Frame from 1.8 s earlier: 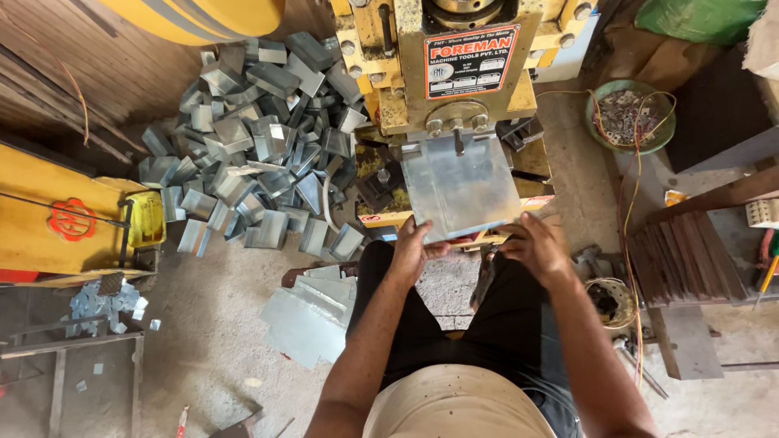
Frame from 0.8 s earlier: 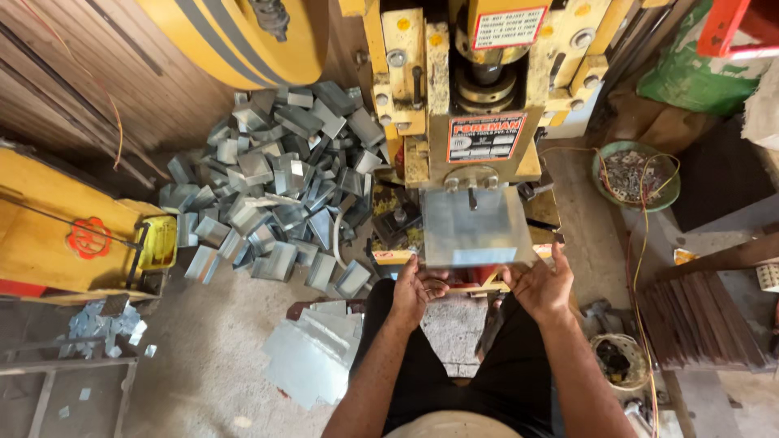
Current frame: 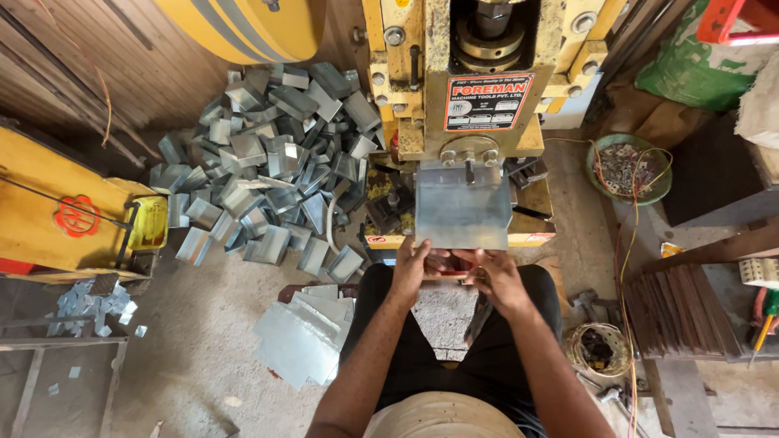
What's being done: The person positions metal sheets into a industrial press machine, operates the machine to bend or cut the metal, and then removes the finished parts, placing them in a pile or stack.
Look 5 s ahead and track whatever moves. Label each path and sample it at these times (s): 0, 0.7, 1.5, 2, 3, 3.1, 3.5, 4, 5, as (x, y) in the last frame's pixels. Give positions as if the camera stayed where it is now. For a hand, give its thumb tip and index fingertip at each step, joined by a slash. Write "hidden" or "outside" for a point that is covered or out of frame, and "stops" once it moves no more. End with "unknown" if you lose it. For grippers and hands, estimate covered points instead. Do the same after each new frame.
galvanized metal sheet with folded edges: (463, 209) (468, 190) (476, 240) (458, 200) (466, 200) (468, 221) (409, 288) (258, 207) hidden
left hand: (428, 237)/(429, 231) (446, 255)/(452, 264) (405, 217)/(443, 230) (425, 234)/(408, 220) (425, 233)/(417, 213) (426, 248)/(417, 229) (377, 303)/(372, 298) (256, 272)/(273, 250) (278, 327)/(276, 336)
right hand: (482, 251)/(470, 253) (490, 240)/(476, 238) (523, 228)/(510, 216) (481, 230)/(507, 200) (515, 213)/(510, 207) (519, 217)/(514, 213) (450, 284)/(451, 267) (428, 302)/(419, 302) (450, 291)/(442, 292)

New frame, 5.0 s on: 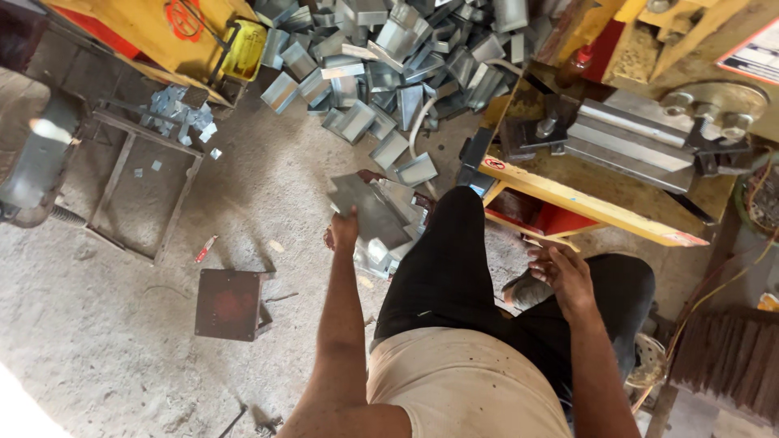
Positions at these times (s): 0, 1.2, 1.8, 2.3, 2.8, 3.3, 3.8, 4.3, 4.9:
notched galvanized metal sheet: (369, 209) (623, 201) (625, 184) (624, 171) (642, 194) (614, 197) (610, 183) (630, 160) (613, 164)
left hand: (356, 201)/(349, 208) (547, 199)/(542, 202) (528, 158)/(548, 190) (547, 174)/(576, 195) (562, 225)/(586, 221) (561, 195)/(560, 190) (548, 182)/(533, 173) (525, 157)/(535, 167) (557, 185)/(540, 165)
right hand: (554, 249)/(541, 245) (630, 252)/(645, 233) (654, 238)/(690, 221) (693, 189)/(668, 180) (646, 245)/(634, 235) (667, 254)/(650, 243) (714, 243)/(657, 225) (728, 225)/(661, 207) (611, 220)/(598, 218)

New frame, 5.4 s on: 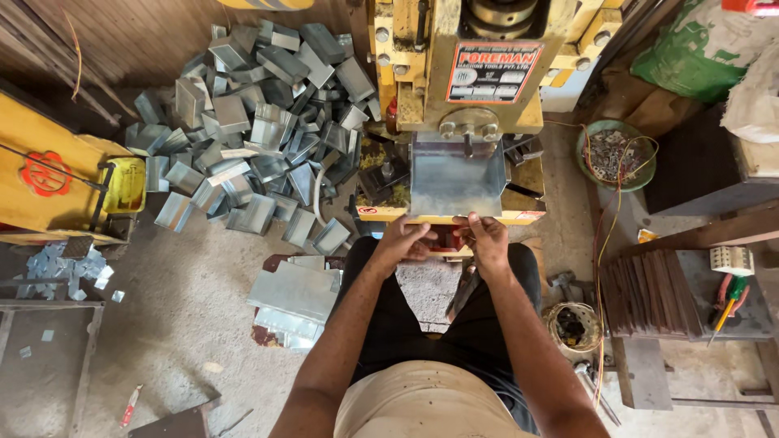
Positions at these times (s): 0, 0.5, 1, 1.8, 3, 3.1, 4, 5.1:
notched galvanized metal sheet: (456, 180) (466, 167) (475, 226) (460, 172) (401, 247) (373, 256) hidden hidden
left hand: (426, 224)/(414, 213) (460, 175)/(472, 188) (406, 193)/(430, 210) (425, 202)/(416, 190) (372, 266)/(364, 259) (346, 282)/(339, 273) (275, 292)/(261, 300) (249, 310)/(240, 321)
right hand: (473, 215)/(465, 220) (510, 225)/(482, 227) (519, 204)/(505, 186) (483, 202)/(506, 181) (446, 248)/(451, 227) (419, 265)/(412, 244) (441, 261)/(434, 261) (444, 258)/(438, 256)

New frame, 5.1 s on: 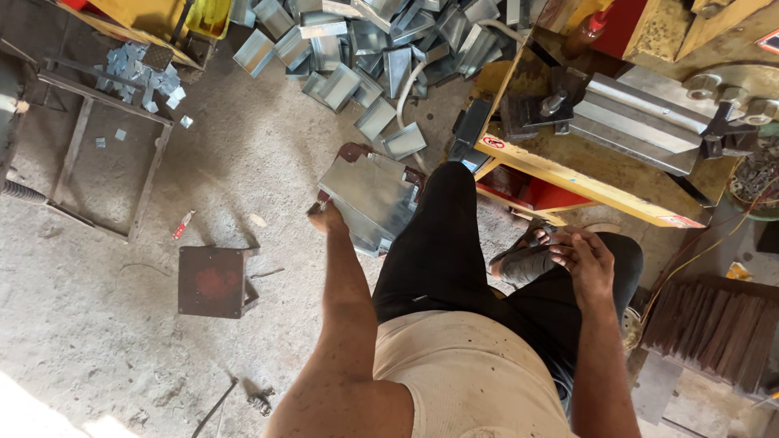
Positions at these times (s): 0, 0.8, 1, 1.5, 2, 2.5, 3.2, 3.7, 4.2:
notched galvanized metal sheet: (369, 195) (369, 180) (368, 192) (382, 194) (373, 201) (403, 150) (621, 206) (615, 170) (621, 170)
left hand: (329, 195)/(315, 202) (323, 163)/(324, 163) (312, 172)/(300, 163) (363, 210)/(347, 204) (367, 208)/(339, 204) (390, 170)/(388, 167) (553, 178)/(554, 169) (556, 166)/(550, 174) (535, 143)/(555, 172)
right hand: (577, 237)/(567, 231) (566, 237)/(555, 232) (568, 237)/(556, 231) (564, 238)/(551, 233) (570, 241)/(559, 236) (575, 238)/(563, 233) (659, 254)/(660, 230) (662, 206)/(676, 188) (713, 201)/(681, 179)

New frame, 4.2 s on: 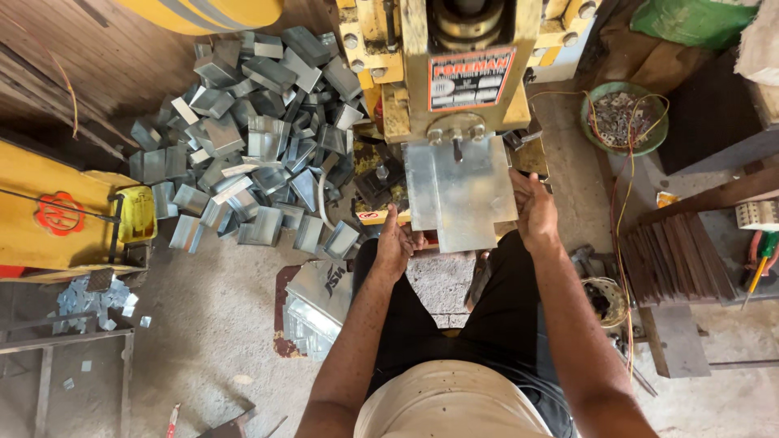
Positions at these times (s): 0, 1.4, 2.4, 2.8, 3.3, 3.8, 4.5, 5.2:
notched galvanized metal sheet: (459, 191) (465, 188) (460, 183) (463, 176) (449, 176) (460, 175) (460, 159) (459, 169)
left hand: (387, 206)/(421, 216) (423, 224)/(423, 228) (397, 212)/(411, 219) (404, 203)/(443, 217) (422, 214)/(414, 200) (434, 217)/(420, 207) (466, 176)/(478, 185) (427, 212)/(406, 189)
right hand: (534, 177)/(509, 172) (532, 207)/(506, 220) (545, 195)/(500, 207) (515, 176)/(511, 175) (470, 212)/(459, 220) (485, 210)/(475, 214) (524, 213)/(489, 217) (477, 205)/(507, 167)

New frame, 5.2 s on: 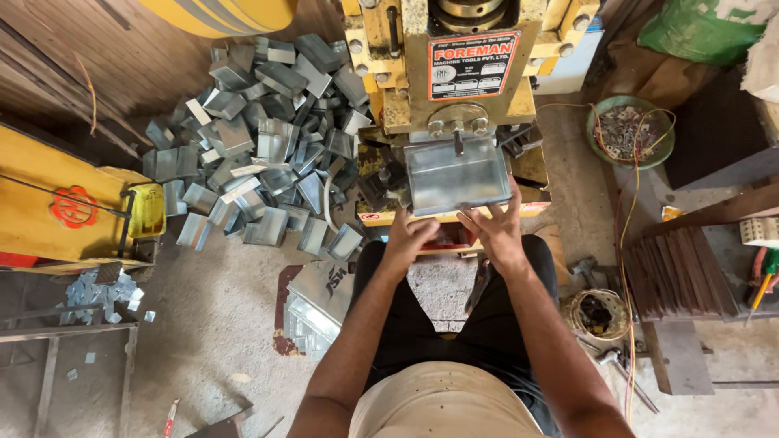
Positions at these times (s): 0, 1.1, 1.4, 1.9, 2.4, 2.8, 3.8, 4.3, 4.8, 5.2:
notched galvanized metal sheet: (458, 176) (462, 166) (460, 214) (340, 282) (205, 160) hidden hidden hidden hidden hidden
galvanized metal sheet with black lettering: (323, 288) (323, 288) (323, 288) (323, 288) (323, 288) (313, 301) (305, 264) (394, 235) (450, 215) (444, 197)
left hand: (426, 218)/(407, 194) (431, 194)/(408, 177) (414, 237)/(414, 234) (322, 313)/(328, 316) (191, 218)/(213, 203) (278, 272)/(269, 275) (298, 271)/(297, 266) (398, 303)/(393, 306) (399, 234)/(403, 230) (394, 211)/(399, 210)
right hand: (474, 212)/(504, 176) (482, 190)/(495, 164) (504, 210)/(509, 201) (398, 280)/(389, 273) (452, 276)/(443, 275) (471, 269)/(463, 267) (471, 266)/(463, 264) (502, 238)/(462, 234) (501, 229)/(501, 218) (493, 211)/(497, 193)

